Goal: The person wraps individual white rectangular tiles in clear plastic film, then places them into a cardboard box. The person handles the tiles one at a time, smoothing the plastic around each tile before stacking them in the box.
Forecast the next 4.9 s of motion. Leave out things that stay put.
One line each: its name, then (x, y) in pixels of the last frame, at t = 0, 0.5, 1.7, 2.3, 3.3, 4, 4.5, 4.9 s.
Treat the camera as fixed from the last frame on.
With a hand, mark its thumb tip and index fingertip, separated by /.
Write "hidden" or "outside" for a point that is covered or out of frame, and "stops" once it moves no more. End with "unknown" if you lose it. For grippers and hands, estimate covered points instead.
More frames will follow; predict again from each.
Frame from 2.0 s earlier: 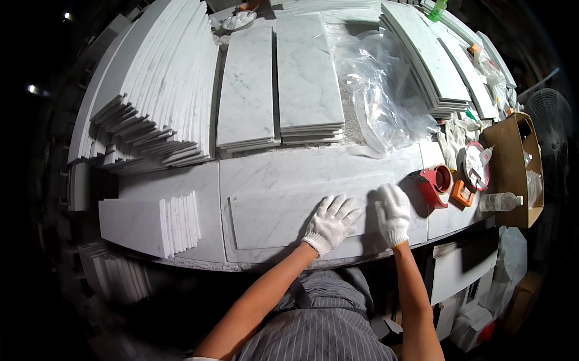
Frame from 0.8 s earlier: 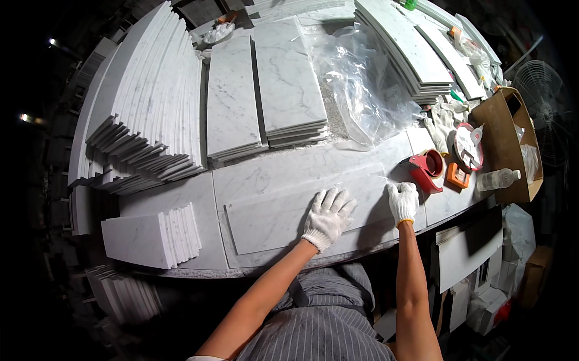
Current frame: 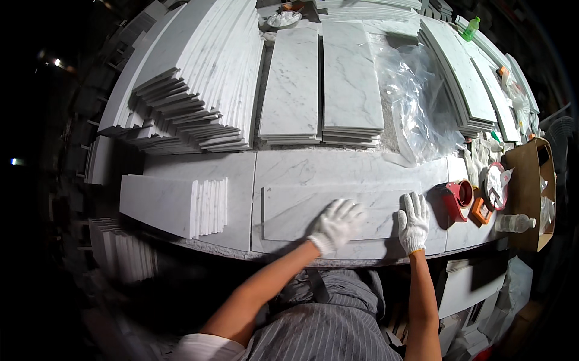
clear plastic film sheet: (353, 217) (341, 217) (353, 209) (358, 194) stops
white marble tile with gray veins: (351, 75) (351, 75) (351, 75) (351, 68) (336, 85) (328, 63) (382, 200) (363, 228)
left hand: (357, 225)/(363, 210) (311, 228)/(311, 210) (275, 186)/(268, 172) (367, 143)/(369, 117) (330, 74)/(316, 80) (328, 67)/(322, 66) (315, 245)/(323, 221) (316, 246)/(337, 238)
right hand: (402, 212)/(408, 197) (401, 213)/(411, 196) (399, 218)/(410, 200) (398, 218)/(409, 200) (400, 217)/(410, 204) (399, 220)/(408, 201) (405, 218)/(410, 200) (422, 206)/(420, 190)

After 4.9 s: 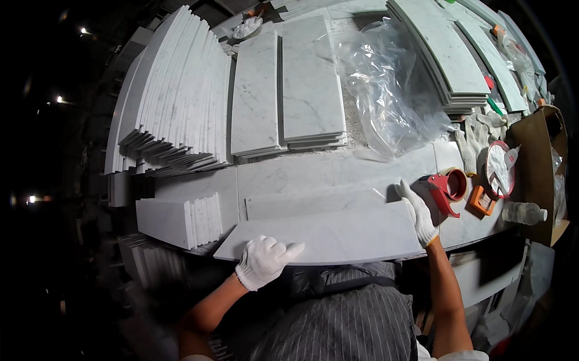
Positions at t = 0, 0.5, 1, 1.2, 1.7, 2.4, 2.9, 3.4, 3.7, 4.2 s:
white marble tile with gray veins: (326, 235) (323, 218) (322, 216) (324, 215) (325, 213) (325, 212) (321, 202) (337, 218) stops
white marble tile with dark specks: (445, 43) (445, 43) (445, 43) (445, 43) (445, 43) (445, 43) (445, 43) (445, 43) (444, 41) (431, 46)
left hand: (280, 253)/(298, 246) (299, 234)/(311, 229) (314, 235)/(322, 230) (317, 237)/(324, 230) (294, 228)/(292, 212) (261, 226)/(250, 220) (254, 226)/(249, 224) (394, 160)/(389, 147) (438, 104)/(423, 95) (420, 67)/(417, 72)
right hand: (403, 202)/(403, 184) (413, 195)/(407, 180) (400, 202)/(407, 183) (399, 204)/(408, 186) (402, 207)/(408, 188) (401, 213)/(409, 205) (395, 216)/(402, 205) (478, 107)/(489, 97) (478, 95)/(483, 92) (471, 93)/(476, 96)

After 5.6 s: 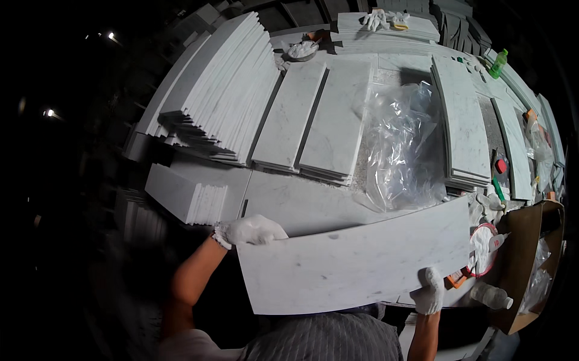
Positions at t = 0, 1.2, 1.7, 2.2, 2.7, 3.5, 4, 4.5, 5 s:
clear plastic film sheet: hidden hidden hidden hidden hidden (306, 273) (287, 274) (309, 210) (316, 208)
white marble tile with dark specks: (357, 262) (308, 235) (311, 235) (313, 234) (311, 236) (301, 234) stops
left hand: (274, 245)/(286, 242) (251, 215)/(247, 207) (258, 222)/(249, 208) (253, 222)/(248, 217) (251, 219)/(247, 216) (256, 255)/(258, 258) (239, 249)/(244, 249) (248, 181)/(257, 174) (271, 209)/(267, 190)
right hand: (414, 278)/(418, 277) (347, 264)/(348, 260) (344, 269)/(337, 274) (379, 262)/(387, 259) (372, 263)/(384, 258) (361, 287)/(370, 286) (357, 287)/(351, 288) (411, 225)/(410, 218) (365, 233)/(386, 219)

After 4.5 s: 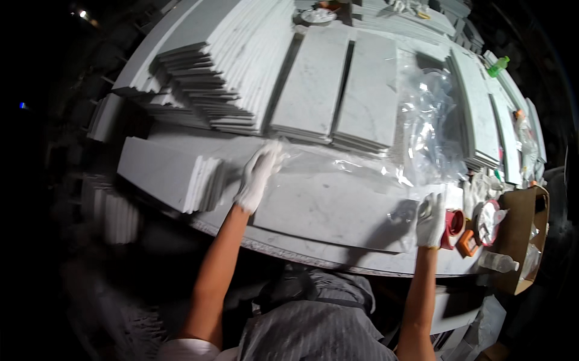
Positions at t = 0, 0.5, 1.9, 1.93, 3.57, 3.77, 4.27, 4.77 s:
clear plastic film sheet: (344, 185) (343, 184) (342, 182) (342, 181) (337, 190) (339, 184) (330, 172) (336, 171)
white marble tile: (313, 79) (313, 79) (313, 79) (313, 79) (312, 68) (320, 47) (344, 215) (345, 220)
left hand: (269, 153)/(275, 144) (287, 187)/(281, 164) (296, 141)/(291, 141) (302, 135)/(298, 133) (318, 59)/(305, 56) (325, 45)/(309, 43) (310, 220)/(332, 215) (333, 236)/(343, 233)
right hand: (440, 198)/(435, 191) (398, 207)/(417, 192) (415, 197)/(416, 204) (415, 198)/(416, 205) (414, 202)/(415, 210) (413, 200)/(413, 207) (408, 189)/(409, 198) (410, 191)/(409, 198)

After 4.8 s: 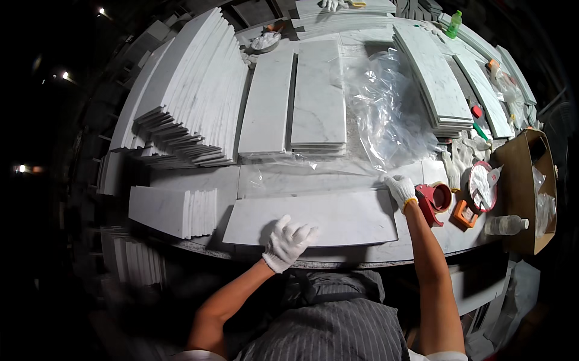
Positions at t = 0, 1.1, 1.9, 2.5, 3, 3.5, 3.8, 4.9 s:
white marble tile: (315, 219) (302, 220) (296, 214) (303, 217) (290, 215) (291, 216) (290, 216) (296, 211)
left hand: (308, 236)/(315, 231) (289, 212)/(272, 198) (245, 226)/(244, 233) (241, 226)/(245, 227) (236, 226)/(239, 227) (243, 229)/(239, 215) (260, 236)/(251, 219) (251, 218)/(245, 207)
right hand: (386, 178)/(389, 186) (391, 178)/(394, 185) (374, 218)/(390, 193) (440, 191)/(420, 190) (343, 232)/(328, 237) (348, 230)/(342, 236) (350, 231)/(342, 236) (334, 241)/(326, 247)

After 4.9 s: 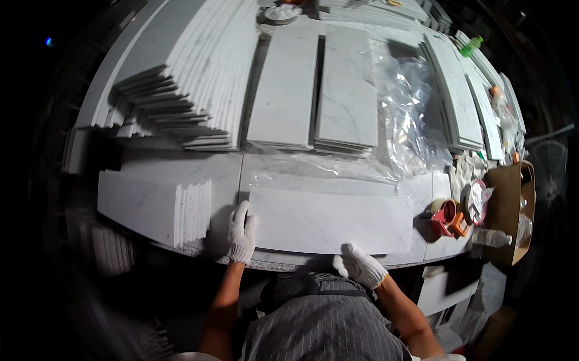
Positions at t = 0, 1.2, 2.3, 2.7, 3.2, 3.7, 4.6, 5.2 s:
white marble tile: (332, 222) (334, 234) (269, 228) stops
white marble tile: (136, 206) (136, 206) (134, 215) (131, 215) (133, 215) (130, 214) (122, 227) (129, 227)
left hand: (254, 218)/(246, 204) (247, 211)/(238, 198) (161, 236)/(150, 241) (161, 237)/(155, 243) (160, 241)/(156, 243) (160, 244)/(160, 244) (140, 245)/(152, 239) (146, 255)/(156, 239)
right hand: (353, 248)/(341, 252) (400, 221)/(415, 208) (207, 231)/(196, 207) (181, 220)/(171, 200) (173, 209)/(167, 195) (179, 217)/(176, 203) (176, 240)/(168, 225) (185, 241)/(181, 234)

